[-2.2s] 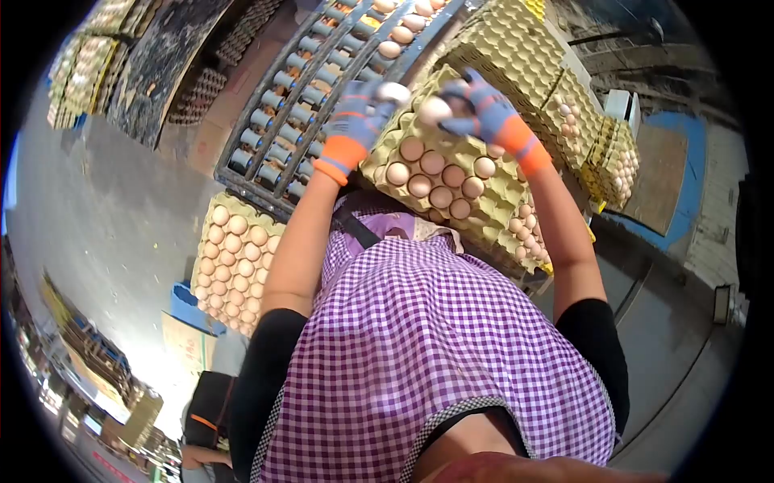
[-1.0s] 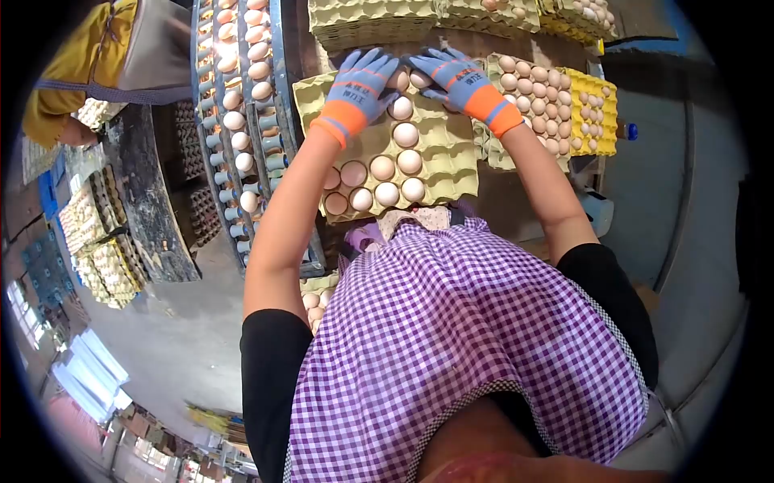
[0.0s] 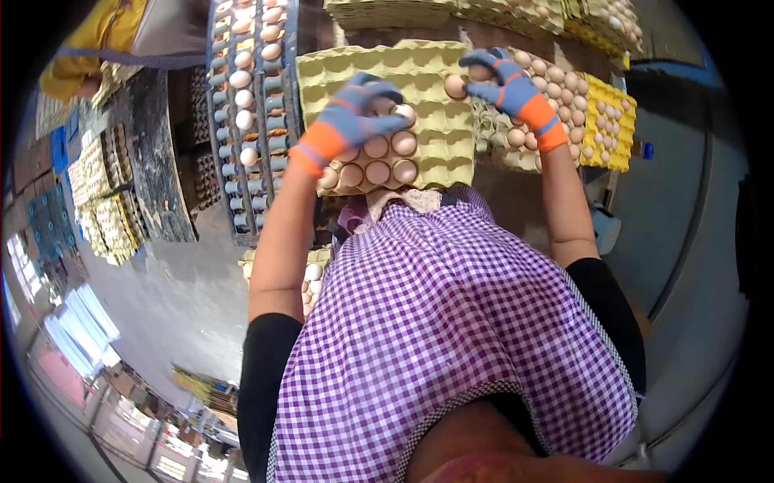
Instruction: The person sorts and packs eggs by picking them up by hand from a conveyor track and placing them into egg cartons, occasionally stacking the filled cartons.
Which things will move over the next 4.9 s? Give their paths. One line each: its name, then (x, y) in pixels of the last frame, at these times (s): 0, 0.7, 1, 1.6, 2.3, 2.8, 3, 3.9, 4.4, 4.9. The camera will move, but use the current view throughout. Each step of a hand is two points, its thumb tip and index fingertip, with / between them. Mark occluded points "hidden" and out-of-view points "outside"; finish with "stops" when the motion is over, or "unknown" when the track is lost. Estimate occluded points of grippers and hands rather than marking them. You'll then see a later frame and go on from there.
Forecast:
pair of brown eggs: (464, 81) (260, 143) (270, 128) hidden hidden hidden hidden hidden hidden hidden
pair of pale eggs: (394, 112) (281, 168) (278, 169) (278, 169) (278, 169) (278, 169) (278, 169) (278, 169) hidden hidden
small pale egg: hidden hidden hidden (345, 151) (525, 160) (504, 158) stops
handful of eggs: hidden hidden hidden (318, 158) (325, 180) (312, 198) (343, 177) (303, 178) (239, 194) (219, 157)
handful of brown eggs: hidden hidden hidden hidden (403, 145) (402, 147) (427, 143) (408, 169) (241, 165) (223, 152)
left hand: (390, 123)/(390, 93) (275, 172)/(266, 172) (283, 186)/(251, 180) (320, 163)/(317, 136) (330, 194)/(330, 167) (315, 201)/(320, 175) (350, 197)/(349, 169) (308, 187)/(297, 166) (247, 196)/(233, 195) (246, 152)/(221, 146)
right hand: (476, 83)/(469, 58) (267, 146)/(251, 129) (263, 115)/(251, 98) (345, 169)/(337, 138) (517, 157)/(532, 153) (411, 162)/(406, 135) (416, 158)/(409, 136) (406, 190)/(396, 165) (242, 175)/(227, 160) (232, 138)/(212, 125)

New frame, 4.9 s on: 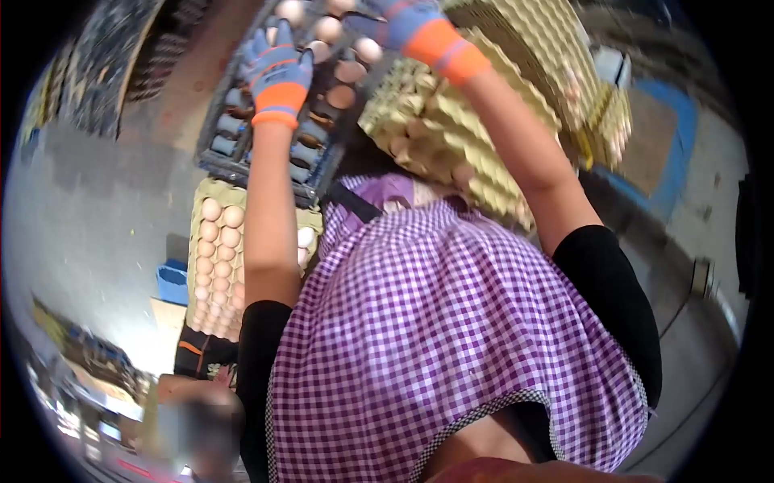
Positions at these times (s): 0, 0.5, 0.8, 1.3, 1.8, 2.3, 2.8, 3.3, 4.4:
olive pulp egg tray: (460, 130) (460, 130) (460, 130) (460, 130) (449, 115) (537, 43) (483, 26) (500, 7) outside
pale egg: (463, 175) (442, 165) (445, 164) outside outside outside outside outside hidden
small pale egg: hidden hidden hidden hidden hidden hidden (483, 123) (483, 123) (471, 143)
left hand: (309, 54)/(287, 28) (406, 170)/(421, 139) (436, 180)/(452, 148) outside (402, 79)/(392, 44) (551, 43)/(539, 19) (364, 127)/(357, 113) (387, 120)/(383, 98) (413, 31)/(421, 31)
right hand: (354, 29)/outside (440, 184)/(447, 153) (454, 174)/(450, 145) (458, 177)/(471, 151) (451, 190)/(458, 164) (545, 83)/(575, 55) (511, 48)/(520, 23) (506, 49)/(507, 23) (492, 129)/(490, 127)

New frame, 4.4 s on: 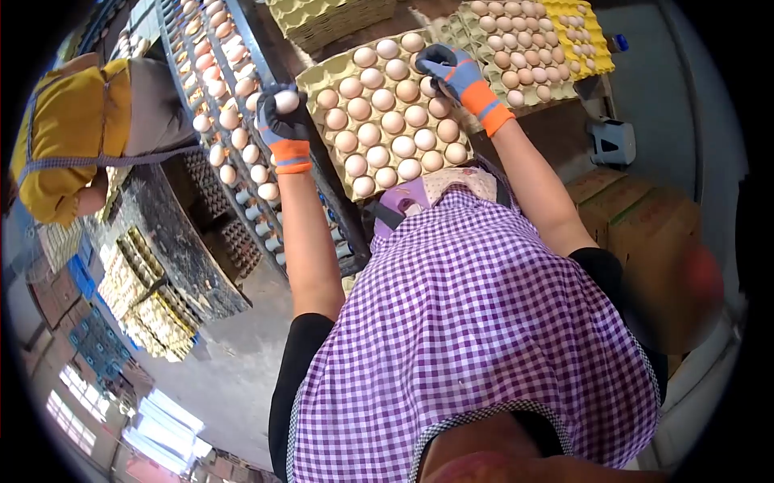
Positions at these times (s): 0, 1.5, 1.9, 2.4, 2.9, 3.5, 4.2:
small pinkish egg: (285, 101) (531, 94) (460, 89) hidden hidden hidden hidden
small pale egg: (429, 86) (545, 94) (508, 92) hidden hidden hidden hidden
handful of pale eggs: hidden hidden hidden (300, 73) (250, 78) (250, 143) (265, 120)
handful of eggs: hidden hidden hidden (331, 63) (346, 56) (356, 54) (274, 57)
left hand: (275, 95)/(280, 86) (524, 107)/(529, 89) (461, 117)/(455, 84) (299, 86)/(287, 61) (250, 74)/(252, 63) (244, 127)/(252, 110) (258, 117)/(257, 112)
right hand: (418, 62)/(418, 60) (545, 96)/(552, 88) (520, 78)/(525, 66) (319, 72)/(308, 54) (328, 49)/(325, 44) (344, 51)/(336, 51) (278, 68)/(273, 51)

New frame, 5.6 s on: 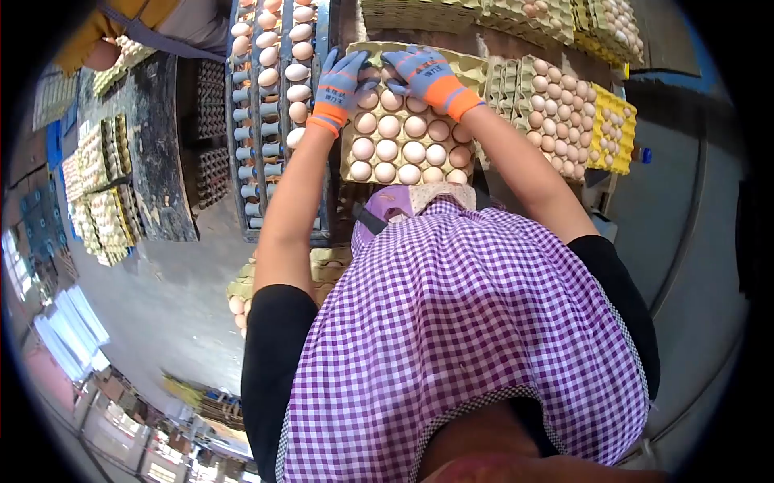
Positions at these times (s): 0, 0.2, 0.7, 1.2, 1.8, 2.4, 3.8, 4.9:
handful of eggs: (368, 77) (367, 79) (331, 90) (332, 120) (341, 128) (264, 139) hidden hidden
handful of eggs: (393, 75) (433, 70) (421, 96) (415, 102) (414, 103) (264, 121) hidden hidden
handful of eggs: hidden hidden hidden hidden hidden hidden (325, 151) (359, 174)
handful of eggs: hidden hidden hidden hidden hidden hidden (388, 129) (385, 152)
left hand: (373, 80)/(366, 53) (374, 78)/(358, 54) (345, 81)/(343, 71) (330, 117)/(333, 96) (351, 123)/(343, 114) (274, 142)/(251, 141) (336, 141)/(333, 125) (349, 181)/(359, 162)
right hand: (393, 83)/(387, 54) (426, 74)/(428, 57) (414, 86)/(413, 87) (416, 109)/(413, 90) (411, 109)/(409, 81) (256, 129)/(245, 109) (390, 137)/(386, 118) (386, 166)/(387, 141)

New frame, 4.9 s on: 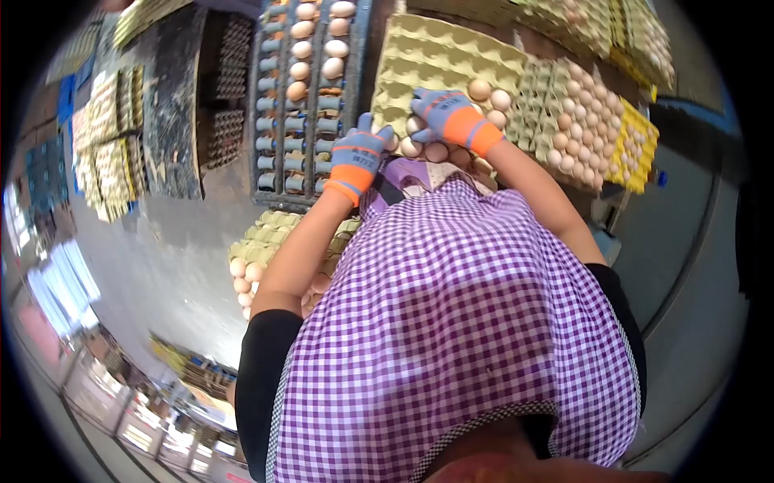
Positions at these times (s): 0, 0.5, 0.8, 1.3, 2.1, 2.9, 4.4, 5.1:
handful of eggs: (387, 141) (264, 101) (255, 93) hidden hidden hidden hidden hidden
handful of eggs: (417, 123) (280, 70) (271, 63) hidden hidden hidden hidden hidden
handful of brown eggs: hidden hidden hidden (446, 95) (448, 108) (431, 134) (291, 110) hidden
handful of brown eggs: hidden hidden hidden hidden (475, 114) (503, 111) hidden hidden
handful of pale eggs: hidden hidden hidden hidden hidden hidden (408, 148) (455, 138)
handful of brown eggs: hidden hidden hidden hidden hidden hidden (456, 136) (484, 138)
left hand: (375, 147)/(389, 130) (265, 102)/(264, 102) (261, 104)/(243, 103) (338, 90)/(317, 68) (439, 116)/(442, 89) (422, 149)/(432, 125) (319, 118)/(282, 109) (456, 148)/(464, 120)
right hand: (417, 136)/(421, 112) (276, 79)/(283, 60) (256, 58)/(261, 40) (411, 25)/(415, 4) (476, 118)/(482, 101) (508, 113)/(494, 94) (367, 47)/(364, 23) (469, 119)/(477, 100)

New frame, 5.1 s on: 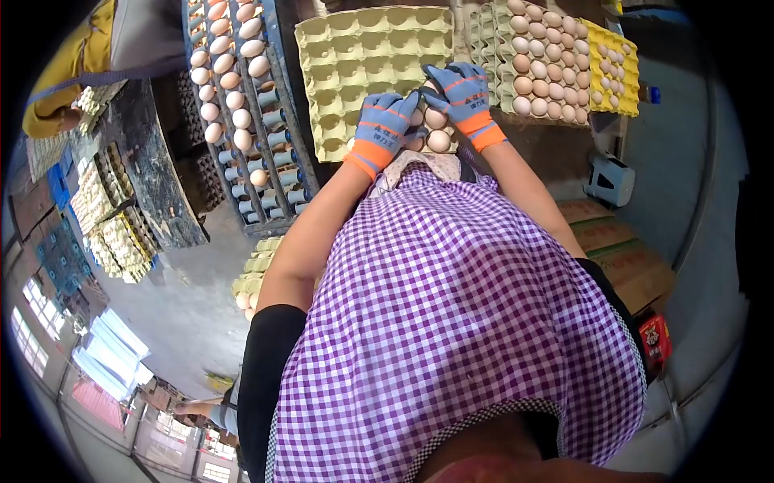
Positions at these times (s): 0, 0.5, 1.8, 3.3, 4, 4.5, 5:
olive pulp egg tray: (379, 82) (379, 82) (379, 82) (379, 82) (379, 82) (376, 83) (469, 3)
handful of pale eggs: (412, 118) (349, 146) (321, 132) hidden hidden hidden hidden
handful of brown eggs: (437, 111) (464, 93) (341, 142) hidden hidden hidden hidden
light brown egg: (439, 141) (439, 141) hidden (411, 143) (235, 122) stops
left hand: (418, 128)/(417, 95) (355, 130)/(357, 118) (334, 146)/(317, 127) (404, 155)/(398, 129) (242, 119)/(226, 133) (298, 92)/(272, 83) (291, 102)/(279, 93)
right hand: (423, 92)/(425, 68) (462, 81)/(452, 73) (389, 134)/(377, 100) (410, 90)/(406, 58) (376, 45)/(333, 78) (388, 139)/(370, 92) (463, 56)/(462, 4)

